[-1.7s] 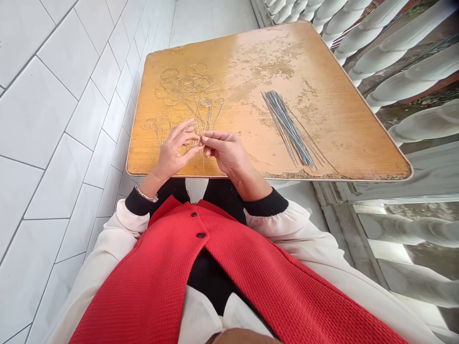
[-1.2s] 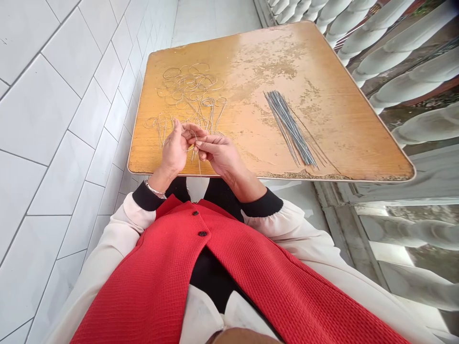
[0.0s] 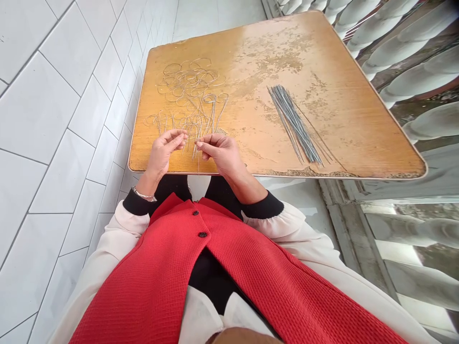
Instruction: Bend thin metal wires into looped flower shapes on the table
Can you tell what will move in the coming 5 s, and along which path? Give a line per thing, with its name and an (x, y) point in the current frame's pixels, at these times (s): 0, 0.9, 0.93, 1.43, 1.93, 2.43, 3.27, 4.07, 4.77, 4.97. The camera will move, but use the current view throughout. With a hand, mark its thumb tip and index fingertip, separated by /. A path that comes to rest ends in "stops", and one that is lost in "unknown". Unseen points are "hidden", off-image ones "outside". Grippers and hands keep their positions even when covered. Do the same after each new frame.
thin bent wire piece: (197, 145) (189, 132) (189, 131) (190, 135) hidden hidden hidden hidden hidden hidden
pile of looped wire shapes: (191, 97) (191, 97) (191, 97) (191, 97) (188, 110) (187, 108) stops
left hand: (184, 134)/(185, 134) (164, 139)/(162, 135) (165, 139)/(163, 135) (163, 139)/(163, 133) (168, 130)/(159, 117) (177, 123)/(168, 109) (164, 107)/(170, 102) (167, 107)/(173, 104) (173, 108)/(177, 106) (172, 114)/(175, 109)
right hand: (191, 143)/(198, 147) (188, 129)/(191, 126) (188, 128)/(191, 125) (215, 122)/(214, 116) (204, 127)/(209, 115) (203, 123)/(205, 113) (224, 87)/(220, 91) (219, 111)/(211, 116) (200, 134)/(200, 139) (197, 126)/(197, 131)

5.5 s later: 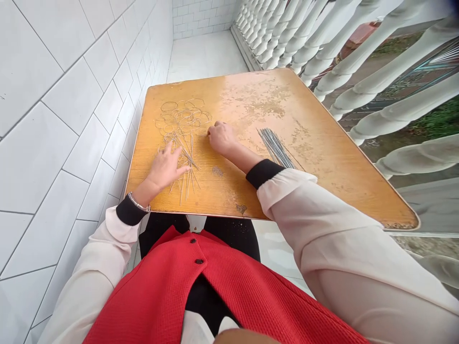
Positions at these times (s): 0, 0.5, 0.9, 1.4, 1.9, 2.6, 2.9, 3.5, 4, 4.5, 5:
pile of looped wire shapes: (182, 139) (177, 133) (178, 129) (179, 125) stops
thin metal wire: hidden hidden hidden hidden (290, 166) (254, 166) (206, 157) (203, 157) (203, 146) (201, 133) (197, 140)
left hand: (188, 168)/(180, 149) (187, 166)/(182, 150) (180, 152)/(177, 142) (202, 186)/(203, 185) (191, 180)/(193, 171) (188, 176)/(193, 170) (176, 134)/(180, 130) (180, 135)/(184, 136) (185, 135)/(185, 137) (195, 135)/(194, 140) (184, 137)/(184, 138)
right hand: (210, 135)/(206, 138) (202, 114)/(196, 116) (260, 143)/(266, 145) (288, 162)/(288, 162) (290, 157)/(285, 161) (244, 152)/(243, 153) (198, 154)/(203, 156) (200, 159)/(203, 160) (201, 151)/(205, 153) (200, 145)/(204, 149) (209, 153)/(202, 151)

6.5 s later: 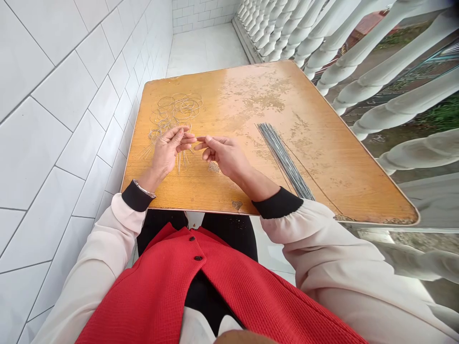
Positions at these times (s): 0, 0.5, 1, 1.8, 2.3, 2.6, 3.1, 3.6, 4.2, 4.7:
left hand: (183, 127)/(189, 129) (183, 126)/(191, 131) (185, 129)/(191, 134) (188, 128)/(192, 140) (192, 132)/(196, 141) (188, 131)/(193, 139) (186, 131)/(192, 138) (188, 131)/(193, 137) (195, 141)/(199, 147) (196, 146)/(200, 151)
right hand: (202, 135)/(198, 146) (219, 118)/(208, 131) (220, 117)/(205, 126) (208, 130)/(197, 138) (202, 141)/(196, 152) (207, 131)/(198, 139) (218, 123)/(209, 129) (221, 122)/(211, 124) (205, 143)/(198, 140) (201, 147)/(196, 147)

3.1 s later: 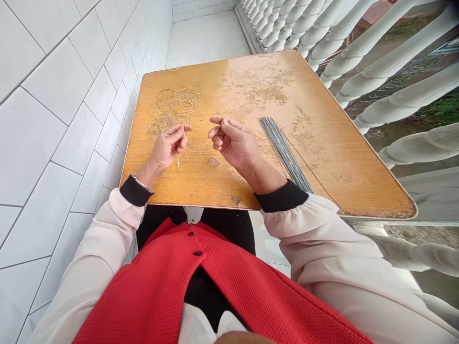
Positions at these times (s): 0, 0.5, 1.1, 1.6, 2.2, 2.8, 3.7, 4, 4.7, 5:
thin metal wire: (201, 139) (202, 136) (201, 136) (200, 139) (200, 139) (199, 137) (198, 137) (199, 137) (200, 139) (213, 137)
left hand: (186, 124)/(192, 131) (188, 124)/(193, 131) (195, 135)/(199, 141) (195, 140)/(200, 145) (196, 139)/(199, 144) (193, 139)/(195, 139) (189, 142)/(197, 139) (191, 142)/(198, 139) (197, 145)/(200, 144) (198, 139)/(199, 141)
right hand: (218, 116)/(209, 122) (222, 114)/(212, 117) (205, 136)/(198, 133) (201, 141)/(196, 141) (203, 143)/(197, 143) (203, 139)/(198, 137) (207, 144)/(197, 138) (204, 136)/(198, 139) (198, 138)/(199, 142) (206, 130)/(210, 138)

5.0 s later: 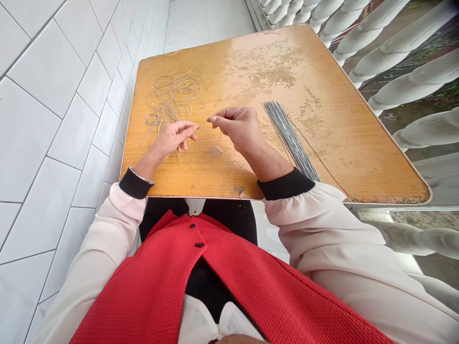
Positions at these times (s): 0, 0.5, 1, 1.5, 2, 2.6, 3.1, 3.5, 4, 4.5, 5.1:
thin metal wire: (214, 125) (217, 126) (217, 125) (214, 121) (196, 133) (196, 135) (200, 133) (199, 134) (195, 132) (199, 132) (200, 132)
left hand: (198, 128)/(200, 131) (199, 150)/(198, 150) (197, 134)/(199, 135) (189, 118)/(192, 125) (189, 124)/(189, 129) (187, 124)/(191, 125) (191, 132)/(197, 131) (192, 132)/(197, 134) (184, 116)/(187, 121) (181, 120)/(184, 121) (181, 118)/(185, 117)
right hand: (207, 118)/(211, 127) (209, 118)/(213, 126) (208, 117)/(212, 124) (205, 117)/(205, 117) (196, 125)/(197, 134) (198, 126)/(198, 134) (203, 123)/(202, 126) (201, 128)/(200, 129) (200, 124)/(197, 129) (205, 120)/(199, 117) (210, 109)/(202, 120)

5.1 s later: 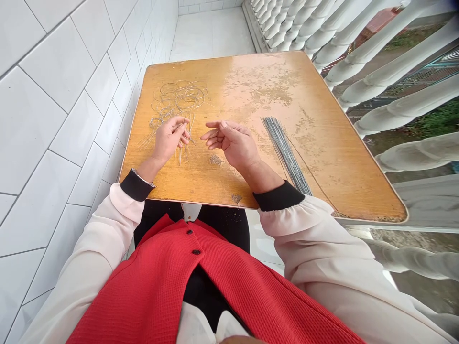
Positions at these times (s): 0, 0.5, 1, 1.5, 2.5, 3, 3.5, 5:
thin metal wire: (202, 139) (202, 137) (188, 140) (207, 136) (208, 135) (206, 136) (204, 136) (198, 150)
left hand: (185, 123)/(189, 123) (180, 120)/(185, 123) (170, 114)/(175, 120) (184, 118)/(191, 122) (196, 131)/(203, 133) (198, 135)/(204, 138) (194, 131)/(199, 135) (190, 152)/(192, 158)
right hand: (215, 117)/(206, 127) (216, 116)/(206, 125) (203, 147)/(194, 146) (217, 120)/(206, 127) (213, 118)/(206, 127) (211, 121)/(204, 129) (209, 124)/(205, 132) (196, 141)/(198, 148)

